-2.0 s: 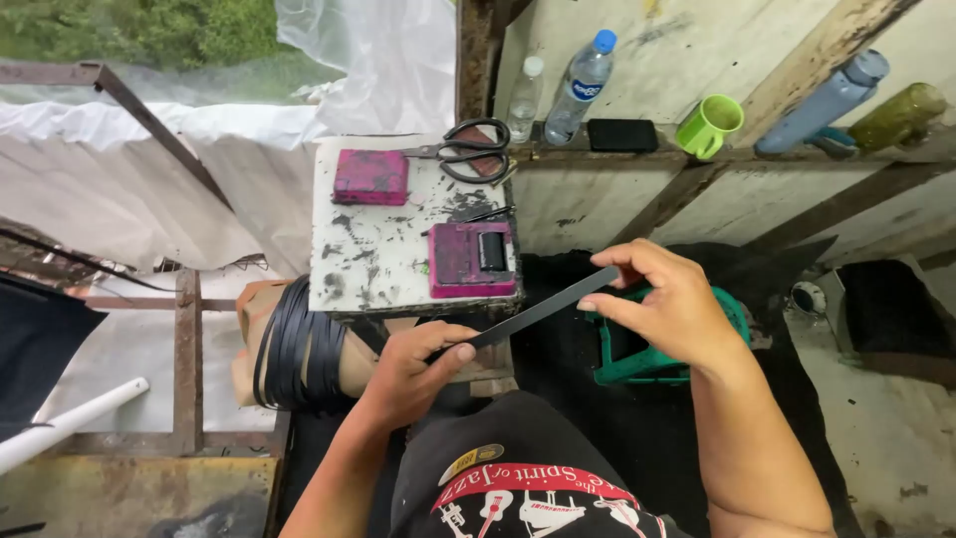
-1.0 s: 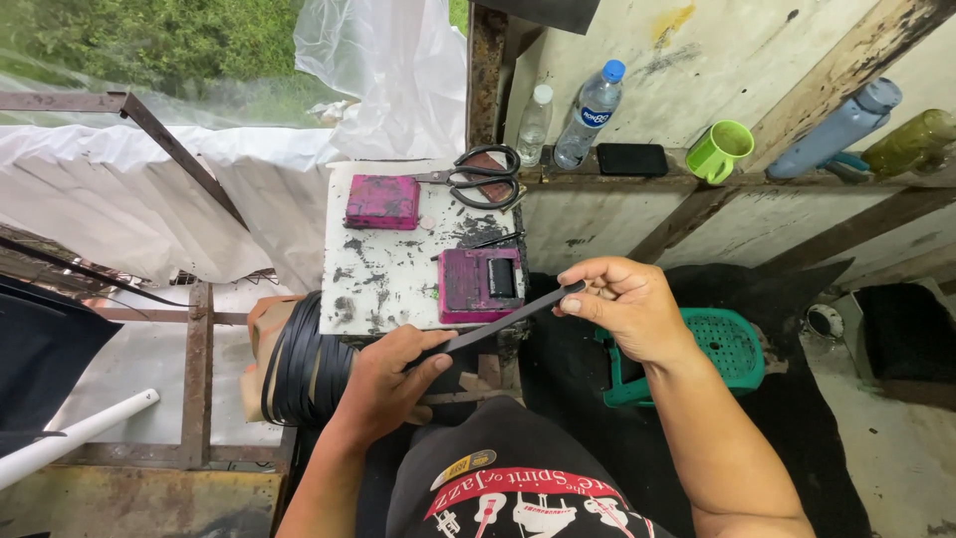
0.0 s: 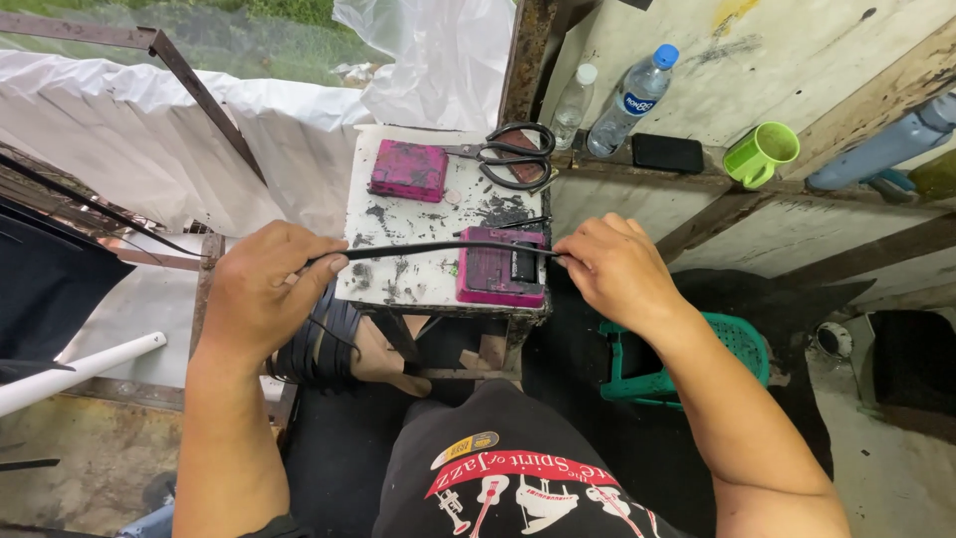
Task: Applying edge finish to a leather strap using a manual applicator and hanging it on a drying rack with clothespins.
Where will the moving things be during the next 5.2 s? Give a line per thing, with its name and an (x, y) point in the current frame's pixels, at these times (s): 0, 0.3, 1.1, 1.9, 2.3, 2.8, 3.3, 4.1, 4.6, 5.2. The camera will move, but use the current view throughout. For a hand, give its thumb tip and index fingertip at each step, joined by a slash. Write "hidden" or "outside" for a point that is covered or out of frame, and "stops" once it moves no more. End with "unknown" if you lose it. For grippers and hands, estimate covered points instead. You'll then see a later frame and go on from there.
black leather strap: (426, 247) (424, 208) (441, 228) (389, 220) (383, 236) (416, 244) (446, 249) (493, 255) (531, 257) (565, 259)
left hand: (341, 255)/(345, 241) (357, 228)/(360, 223) (383, 230)/(388, 227) (300, 219)/(302, 212) (300, 219)/(297, 228) (333, 232)/(336, 231) (377, 239)/(378, 240) (441, 249)/(439, 247) (488, 249)/(484, 251) (519, 251)/(514, 248)
right hand: (565, 257)/(561, 252) (539, 253)/(536, 247) (532, 251)/(536, 249) (520, 248)/(516, 247) (526, 255)/(512, 252) (545, 256)/(538, 259) (582, 259)/(576, 262) (644, 265)/(635, 271) (683, 272)/(674, 275) (712, 279)/(704, 277)

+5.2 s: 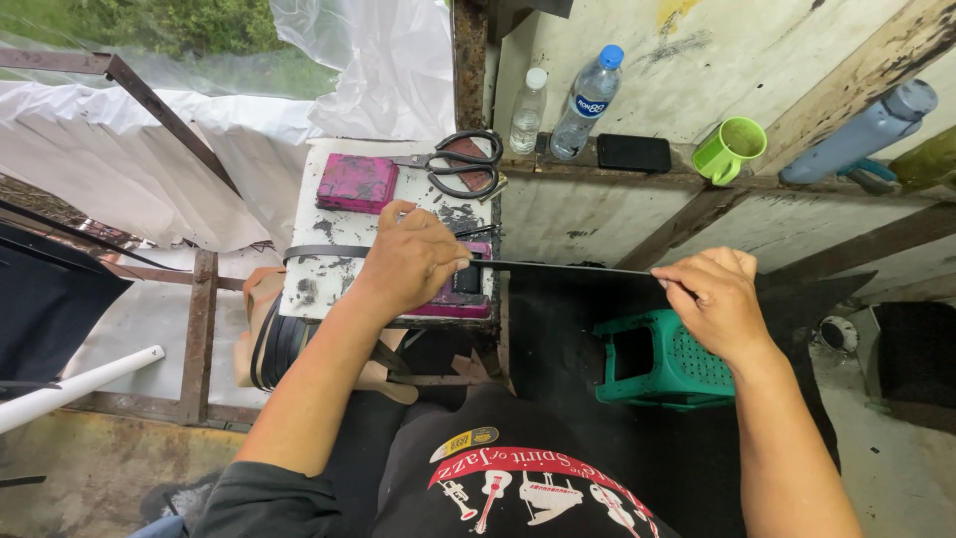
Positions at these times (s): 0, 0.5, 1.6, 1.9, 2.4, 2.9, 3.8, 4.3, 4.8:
black leather strap: (515, 266) (469, 257) (463, 281) (441, 269) (414, 259) (437, 264) (509, 268) (527, 275) (509, 276)
left hand: (466, 259)/(462, 256) (385, 226)/(376, 240) (427, 259)/(434, 269) (395, 259)/(404, 255) (357, 257)/(356, 252) (382, 262)/(382, 254) (462, 267)/(460, 263) (478, 268)/(479, 267) (486, 269)/(488, 269)
right hand: (666, 281)/(658, 280) (619, 287)/(605, 279) (521, 294)/(506, 295) (500, 276)/(492, 274) (506, 267)/(490, 267) (528, 272)/(510, 269) (602, 273)/(591, 276) (613, 280)/(606, 279) (546, 276)/(530, 276)

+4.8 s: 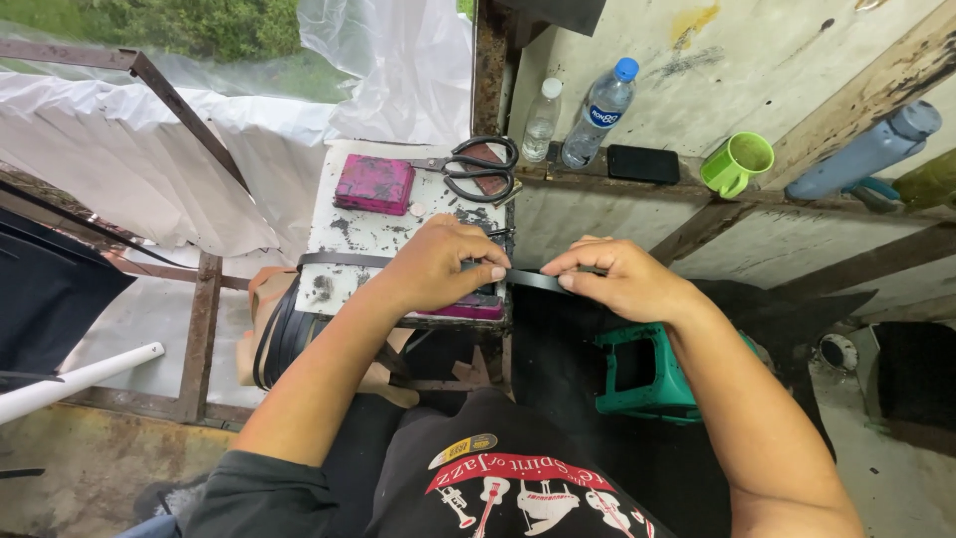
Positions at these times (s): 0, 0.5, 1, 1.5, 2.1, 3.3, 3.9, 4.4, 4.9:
black leather strap: (527, 278) (439, 259) (437, 262) (483, 265) (536, 271) (488, 270) (438, 268) (471, 269) (526, 270)
left hand: (506, 270)/(507, 270) (373, 258)/(380, 252) (375, 256)/(376, 251) (425, 257)/(422, 255) (478, 263)/(473, 261) (441, 269)/(447, 254) (371, 264)/(373, 258) (407, 264)/(407, 260) (460, 268)/(455, 263)
right hand: (564, 279)/(547, 279) (528, 264)/(511, 259) (523, 268)/(502, 265) (570, 272)/(550, 271) (628, 279)/(605, 278) (556, 279)/(539, 273) (526, 271)/(505, 270) (561, 270)/(541, 269) (614, 273)/(595, 272)

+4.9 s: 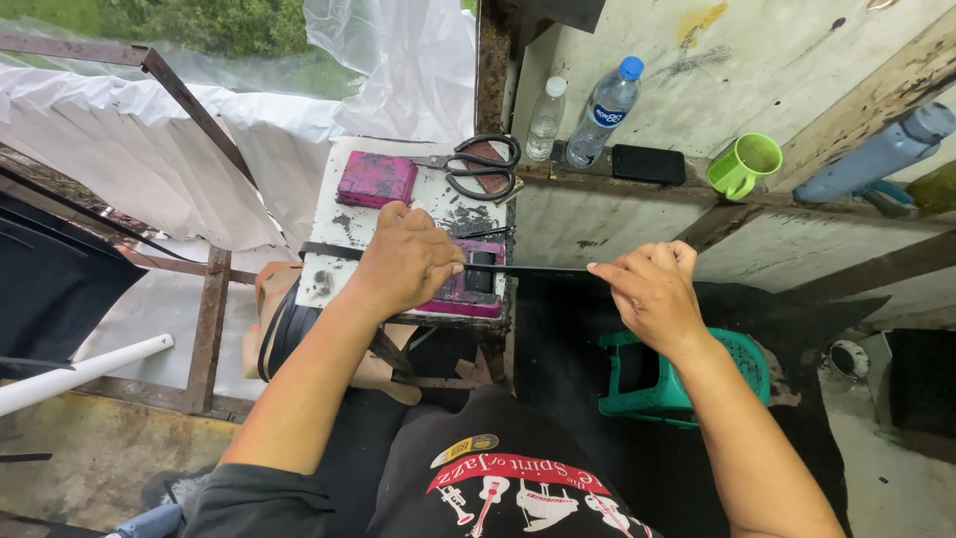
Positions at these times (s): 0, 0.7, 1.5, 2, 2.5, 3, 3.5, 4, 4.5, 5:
black leather strap: (526, 269) (553, 273) (501, 263) (458, 256) (460, 260) (504, 264) (541, 267) (547, 270) (483, 257) (457, 260)
left hand: (460, 267)/(455, 261) (489, 267)/(485, 261) (447, 265)/(447, 253) (400, 254)/(401, 250) (404, 255)/(402, 252) (449, 257)/(444, 255) (485, 263)/(480, 261) (508, 266)/(506, 264) (413, 257)/(411, 247) (396, 252)/(395, 246)
right hand: (614, 275)/(595, 273) (637, 281)/(627, 275) (561, 268)/(547, 258) (538, 260)/(519, 259) (538, 267)/(519, 264) (582, 269)/(561, 265) (615, 270)/(600, 271) (590, 260)/(569, 255) (551, 261)/(536, 256) (527, 267)/(511, 263)

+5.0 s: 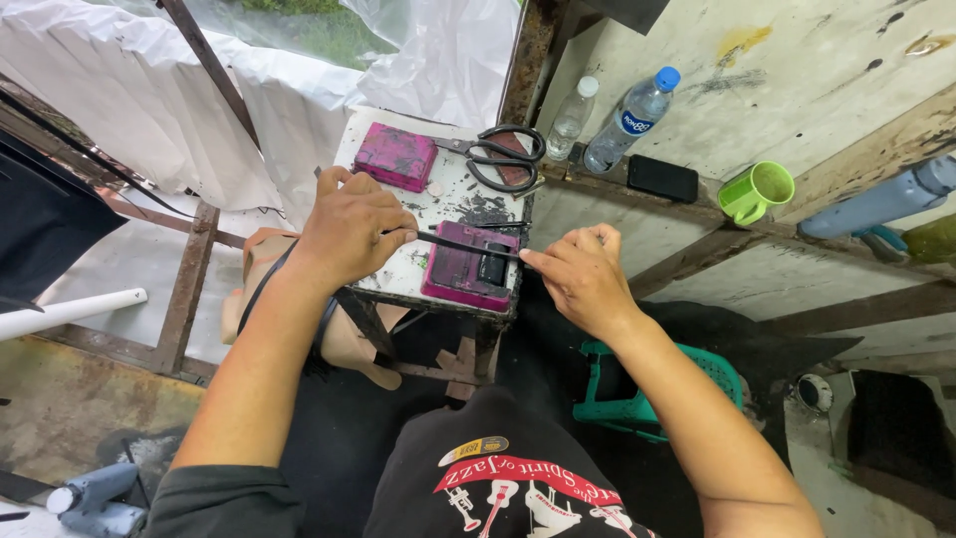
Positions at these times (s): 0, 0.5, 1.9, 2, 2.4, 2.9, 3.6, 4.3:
black leather strap: (471, 248) (510, 256) (550, 264) (545, 262) (478, 244) (466, 247) (536, 263) (581, 266)
left hand: (409, 233)/(408, 226) (452, 243)/(450, 236) (524, 253)/(522, 252) (518, 252)/(519, 250) (404, 231)/(405, 223) (400, 234)/(398, 228) (474, 248)/(468, 246) (516, 250)/(517, 247)
right hand: (541, 265)/(525, 259) (580, 271)/(565, 265) (581, 264)/(560, 262) (570, 265)/(553, 257) (547, 261)/(533, 254) (541, 265)/(521, 258) (611, 281)/(590, 273) (644, 274)/(629, 269)

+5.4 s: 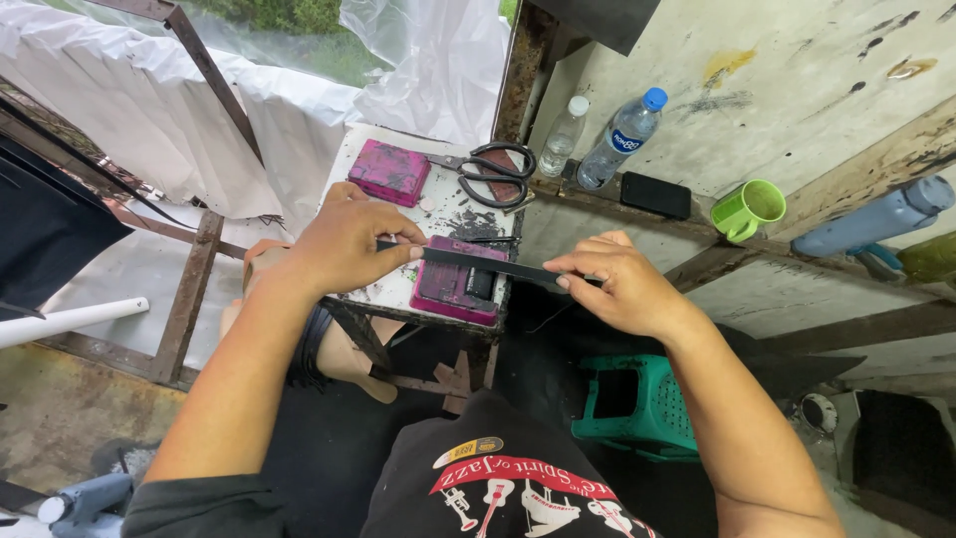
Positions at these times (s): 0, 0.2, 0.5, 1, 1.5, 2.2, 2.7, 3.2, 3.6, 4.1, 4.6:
black leather strap: (493, 265) (485, 262) (483, 261) (485, 260) (488, 260) (488, 261) (487, 262) (480, 262) (467, 261) (449, 262) (473, 268)
left hand: (416, 253)/(418, 245) (399, 250)/(403, 243) (400, 248)/(404, 241) (404, 249)/(404, 243) (407, 248)/(408, 244) (408, 250)/(409, 246) (408, 252)/(409, 248) (403, 250)/(404, 247) (388, 247)/(386, 242) (371, 246)/(371, 242) (398, 251)/(397, 249)
right hand: (562, 279)/(549, 271) (563, 276)/(552, 270) (562, 275)/(551, 270) (565, 275)/(552, 269) (568, 275)/(556, 269) (567, 275)/(555, 270) (567, 276)/(555, 271) (568, 272)/(555, 269) (553, 274)/(539, 271) (534, 276)/(516, 273) (558, 283)/(540, 279)

